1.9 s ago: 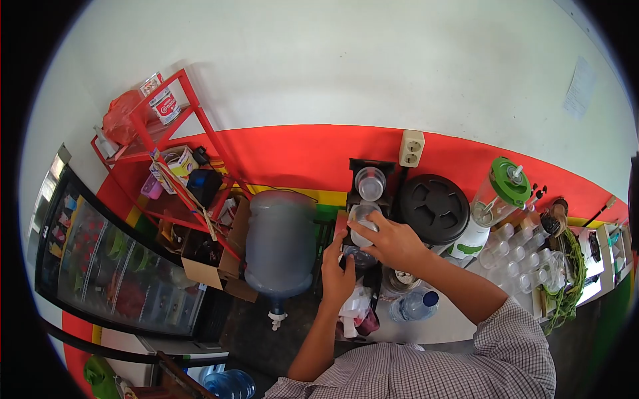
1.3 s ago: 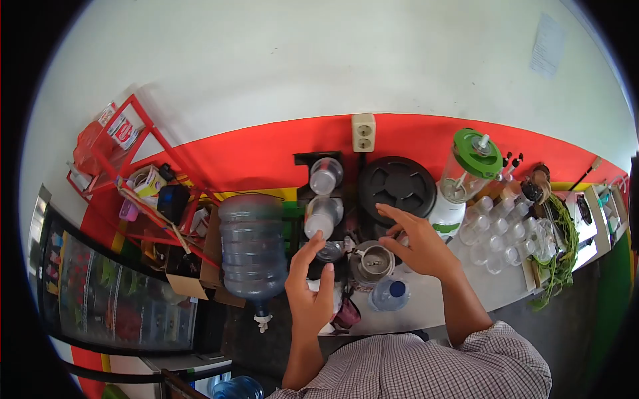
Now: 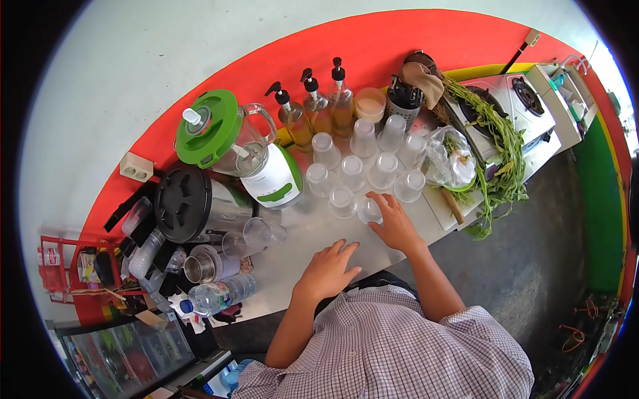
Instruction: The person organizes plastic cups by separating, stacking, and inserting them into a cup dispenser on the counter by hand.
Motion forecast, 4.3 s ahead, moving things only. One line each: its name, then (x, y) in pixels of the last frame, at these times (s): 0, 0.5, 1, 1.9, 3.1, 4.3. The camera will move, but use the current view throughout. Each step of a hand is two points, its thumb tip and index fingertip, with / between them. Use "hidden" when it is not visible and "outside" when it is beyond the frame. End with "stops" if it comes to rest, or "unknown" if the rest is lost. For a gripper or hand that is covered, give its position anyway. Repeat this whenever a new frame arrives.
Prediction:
clear plastic cup: (369, 208) (385, 195) (374, 207) (302, 222) (164, 278) (137, 271)
left hand: (357, 270)/(354, 244) (360, 241)/(343, 202) (357, 258)/(320, 203) (279, 270)/(274, 252) (152, 303)/(147, 297) (149, 282)/(139, 276)
right hand: (371, 225)/(370, 194) (396, 203)/(402, 172) (399, 205)/(394, 175) (316, 218)/(322, 205) (169, 287)/(168, 267) (137, 297)/(124, 286)

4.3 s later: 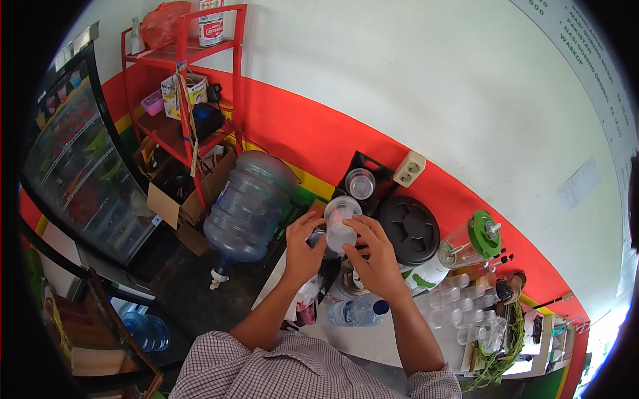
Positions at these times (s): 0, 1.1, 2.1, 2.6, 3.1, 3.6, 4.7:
clear plastic cup: (444, 318) (444, 318) (444, 318) (444, 318) (444, 318) (444, 316) (479, 332)
left hand: (322, 237)/(320, 221) (325, 240)/(325, 222) (346, 254)/(345, 227) (461, 312)/(473, 291) (454, 328)/(457, 315) (436, 332)/(438, 315) (483, 342)/(485, 316)
right hand: (347, 249)/(346, 224) (336, 234)/(339, 205) (384, 267)/(404, 225) (447, 329)/(453, 297) (465, 326)/(473, 310) (446, 325)/(461, 307) (497, 334)/(498, 320)

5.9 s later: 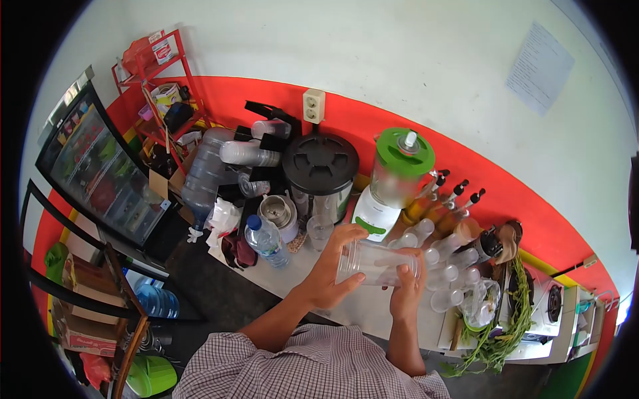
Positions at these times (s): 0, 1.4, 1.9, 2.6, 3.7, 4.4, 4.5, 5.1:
clear plastic cup: (378, 265) (242, 119) (258, 118) (263, 125) stops
left hand: (361, 280)/(362, 234) (228, 132)/(229, 115) (254, 129)/(257, 120) (253, 136)/(257, 120) (216, 135)/(218, 132) (342, 243)/(348, 241) (356, 250)/(362, 251) (397, 265)/(402, 265)
right hand: (403, 264)/(398, 254) (240, 130)/(247, 98) (249, 122)/(252, 93) (256, 137)/(245, 118) (254, 160)/(258, 130) (389, 266)/(399, 245) (403, 275)/(413, 254) (420, 288)/(428, 269)

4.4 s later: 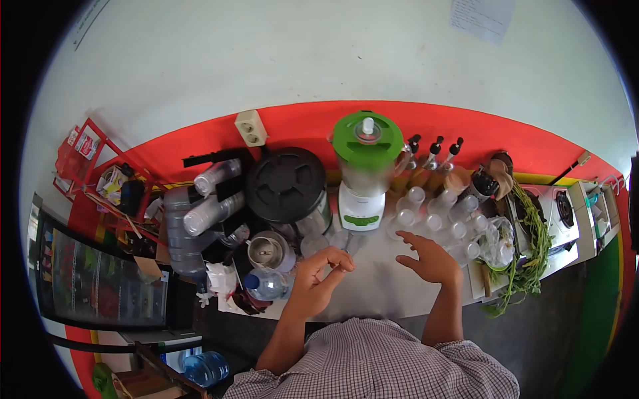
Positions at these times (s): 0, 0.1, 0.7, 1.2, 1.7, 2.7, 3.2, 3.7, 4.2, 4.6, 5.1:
clear plastic cup: (401, 222) (401, 222) (401, 222) (402, 222) (403, 225) (435, 265) (415, 261) (340, 263) (265, 253) (212, 217) (190, 186)
left hand: (344, 271)/(349, 268) (360, 269)/(366, 268) (405, 255)/(410, 252) (398, 240)/(394, 218) (394, 243)/(386, 220) (429, 300)/(411, 251) (400, 296)/(400, 262) (316, 296)/(314, 263) (226, 282)/(219, 255) (178, 262)/(171, 236) (188, 209)/(184, 190)
right hand: (398, 262)/(399, 234) (415, 263)/(416, 237) (436, 265)/(435, 242) (402, 227)/(411, 203) (411, 230)/(421, 209) (464, 263)/(455, 241) (434, 276)/(434, 250) (362, 283)/(360, 252) (283, 283)/(278, 242) (230, 245)/(218, 208) (193, 204)/(180, 174)

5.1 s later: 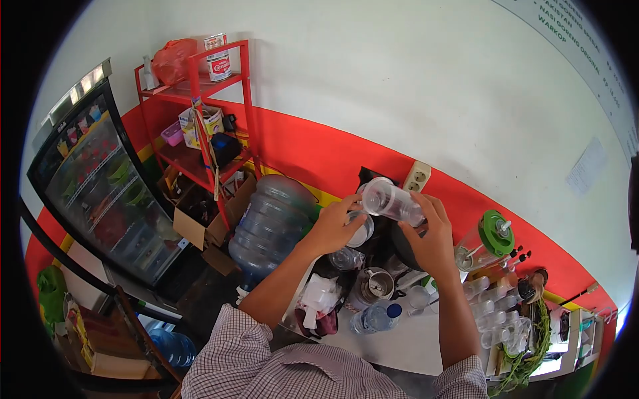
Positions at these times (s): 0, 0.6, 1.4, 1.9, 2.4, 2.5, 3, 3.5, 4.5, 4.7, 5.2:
clear plastic cup: (392, 202) (380, 201) (371, 195) (364, 194) (368, 193) (368, 194) stops
left hand: (361, 218)/(360, 197) (356, 211)/(356, 187) (355, 201)/(361, 189) (352, 201)/(360, 191) (353, 202)/(359, 192) (352, 202)/(356, 193) (382, 247)/(388, 234) (494, 313)/(498, 307) (492, 342)/(490, 334) (495, 343)/(493, 333) (497, 349)/(502, 339)
right hand: (406, 223)/(415, 192) (385, 225)/(388, 197) (375, 209)/(370, 194) (363, 202)/(363, 194) (369, 202)/(366, 191) (370, 205)/(366, 192) (435, 287)/(435, 252) (483, 342)/(485, 327) (490, 345)/(506, 337) (490, 343)/(505, 335) (499, 341)/(510, 338)

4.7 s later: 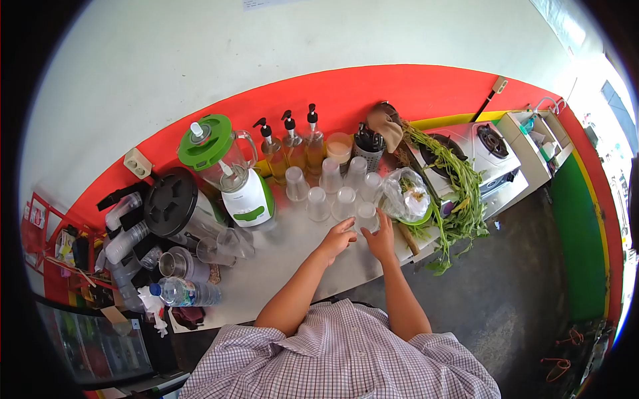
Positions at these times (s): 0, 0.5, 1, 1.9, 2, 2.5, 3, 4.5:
clear plastic cup: (366, 216) (376, 219) (344, 198) (224, 254) (214, 258) (151, 274) (102, 244) (115, 211)
left hand: (356, 233)/(354, 218) (362, 239)/(367, 221) (312, 220)/(298, 190) (177, 262)/(191, 226) (167, 268)/(179, 235) (121, 292)/(121, 267) (95, 263)/(87, 243) (113, 224)/(114, 211)
right hand: (362, 231)/(378, 209) (366, 224)/(388, 209) (359, 197)/(362, 178) (232, 250)/(238, 237) (222, 256)/(228, 241) (151, 271)/(158, 248) (95, 257)/(86, 229) (107, 221)/(97, 215)

